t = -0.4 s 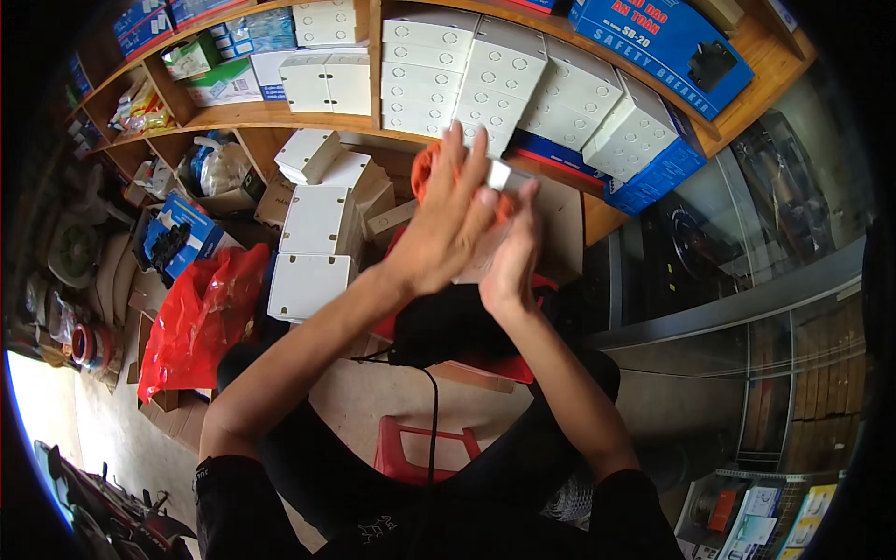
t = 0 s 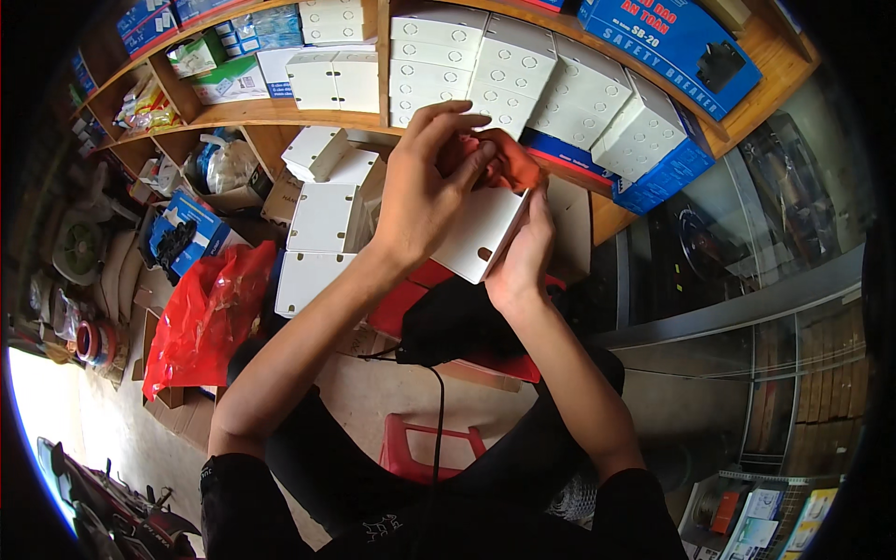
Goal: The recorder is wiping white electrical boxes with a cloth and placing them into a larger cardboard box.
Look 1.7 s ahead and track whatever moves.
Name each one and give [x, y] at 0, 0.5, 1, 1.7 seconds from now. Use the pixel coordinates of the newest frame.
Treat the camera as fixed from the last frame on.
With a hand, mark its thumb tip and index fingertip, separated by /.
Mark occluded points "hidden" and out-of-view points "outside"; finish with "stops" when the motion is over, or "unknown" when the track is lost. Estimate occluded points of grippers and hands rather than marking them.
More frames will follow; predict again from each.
white electrical box: [480, 231] [481, 218] [475, 201] [430, 205]
orange cloth: [501, 161] [507, 185] [439, 145] hidden
left hand: [491, 153]/[490, 120] [519, 191]/[500, 161] [463, 153]/[463, 132] [425, 142]/[461, 145]
right hand: [543, 179]/[501, 157] [523, 189]/[490, 169] [503, 192]/[478, 194] [414, 255]/[449, 256]

